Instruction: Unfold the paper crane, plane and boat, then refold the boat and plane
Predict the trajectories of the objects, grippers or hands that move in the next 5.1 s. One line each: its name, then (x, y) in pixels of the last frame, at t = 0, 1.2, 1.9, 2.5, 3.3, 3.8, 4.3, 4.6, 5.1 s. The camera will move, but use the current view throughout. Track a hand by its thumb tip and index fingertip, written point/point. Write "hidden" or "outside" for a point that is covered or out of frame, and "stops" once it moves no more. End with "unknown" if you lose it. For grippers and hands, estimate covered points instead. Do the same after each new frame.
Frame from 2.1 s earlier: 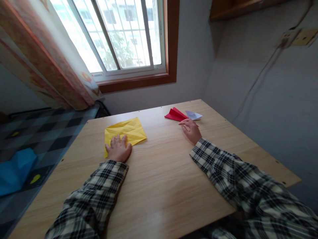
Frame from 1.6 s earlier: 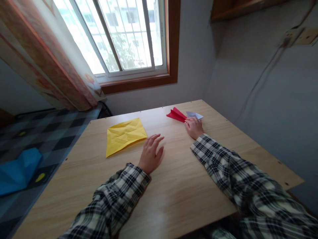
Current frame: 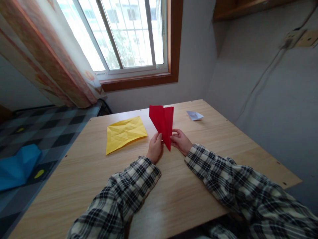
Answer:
red paper plane: (163, 123) (165, 122) (162, 120) (160, 122) (153, 120) (155, 122) (157, 123) (163, 127) (168, 123)
left hand: (163, 132)/(166, 133) (169, 137)/(162, 131) (167, 139)/(156, 131) (163, 134)/(157, 131) (155, 131)/(150, 128) (157, 131)/(151, 127) (157, 131)/(151, 125) (161, 134)/(155, 125) (157, 132)/(153, 129)
right hand: (168, 137)/(171, 131) (170, 137)/(169, 131) (168, 137)/(169, 130) (169, 134)/(172, 134) (174, 131)/(176, 131) (172, 130)/(171, 129) (170, 134)/(169, 131) (171, 133)/(169, 130) (177, 128)/(177, 126)

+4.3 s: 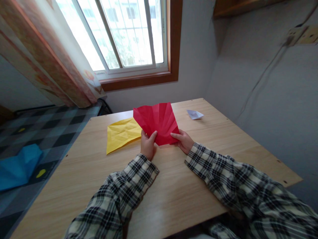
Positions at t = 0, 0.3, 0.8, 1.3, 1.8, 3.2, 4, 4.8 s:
red paper plane: (157, 122) (163, 126) (168, 122) (167, 116) (167, 120) (163, 123) (164, 124) (168, 139)
left hand: (157, 131)/(151, 124) (161, 133)/(155, 124) (157, 131)/(153, 128) (153, 129)/(151, 127) (155, 138)/(154, 133) (149, 130)/(152, 132) (147, 130)/(150, 130) (147, 134)/(145, 136)
right hand: (170, 133)/(169, 130) (171, 132)/(169, 129) (177, 127)/(177, 125) (177, 127)/(177, 124) (181, 124)/(179, 124) (180, 124)/(177, 127) (178, 127)/(177, 125) unknown

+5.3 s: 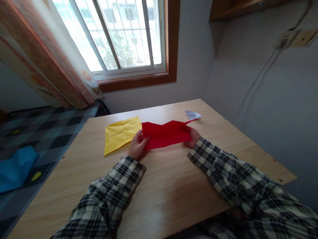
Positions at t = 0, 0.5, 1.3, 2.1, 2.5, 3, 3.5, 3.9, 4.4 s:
red paper plane: (165, 134) (162, 130) (118, 134) stops
white paper boat: (193, 115) (193, 115) (193, 115) (193, 115) (193, 116) (168, 129) (160, 140) (161, 142) (163, 139)
left hand: (150, 135)/(149, 131) (145, 132)/(146, 130) (105, 138)/(79, 132) (130, 141)/(132, 137) (128, 140)/(129, 134) (147, 136)/(144, 128) (160, 138)/(158, 133) stops
right hand: (180, 127)/(178, 125) (180, 126)/(176, 124) (183, 123)/(179, 124) (184, 123)/(182, 123) (199, 120)/(198, 115) (177, 130)/(176, 131) (168, 139)/(166, 141) (166, 141)/(164, 143) (171, 133)/(171, 134)

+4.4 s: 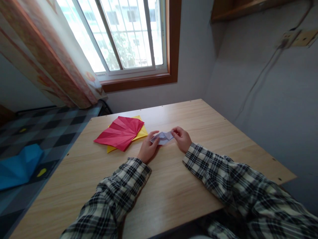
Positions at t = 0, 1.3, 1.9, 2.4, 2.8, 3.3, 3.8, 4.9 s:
left hand: (160, 137)/(160, 133) (155, 135)/(157, 139) (162, 136)/(164, 140) (158, 134)/(162, 143) (156, 134)/(160, 134) (159, 141)/(161, 131) (159, 145)/(162, 132) (155, 138)/(156, 132)
right hand: (171, 131)/(171, 133) (164, 145)/(162, 143) (165, 139)/(166, 139) (168, 137)/(168, 139) (165, 145)/(163, 147) (174, 138)/(166, 132) (172, 133)/(171, 133) (172, 134)/(170, 136)

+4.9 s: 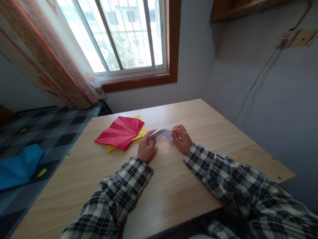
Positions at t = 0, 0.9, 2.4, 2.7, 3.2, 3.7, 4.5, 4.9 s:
white paper boat: (162, 135) (164, 141) (162, 128) (160, 127) (161, 125) (164, 128) (160, 128) (162, 125)
left hand: (155, 138)/(157, 131) (159, 138)/(159, 138) (143, 134)/(149, 134) (158, 136)/(156, 137) (150, 133)/(150, 134) (149, 133)/(149, 135) (135, 131)/(135, 132) (136, 131)/(136, 133)
right hand: (172, 133)/(171, 135) (170, 135)/(169, 138) (175, 130)/(173, 129) (177, 131)/(170, 130) (176, 130)/(171, 127) (175, 129)/(178, 126) (183, 122)/(185, 125) (185, 121)/(186, 124)

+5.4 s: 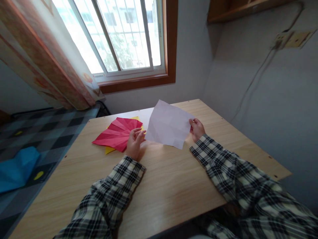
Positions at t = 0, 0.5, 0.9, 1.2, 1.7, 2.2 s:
white paper boat: (168, 125) (169, 131) (162, 125) (158, 122) (159, 131) (112, 127)
left hand: (143, 132)/(141, 130) (152, 138)/(152, 141) (147, 135)/(148, 135) (145, 135)/(146, 134) (145, 134)/(145, 131) (100, 133)/(84, 121)
right hand: (188, 119)/(189, 121) (188, 120)/(189, 121) (182, 122)/(180, 123) (174, 132)/(173, 133) (177, 129)/(174, 131) (176, 128)/(175, 131)

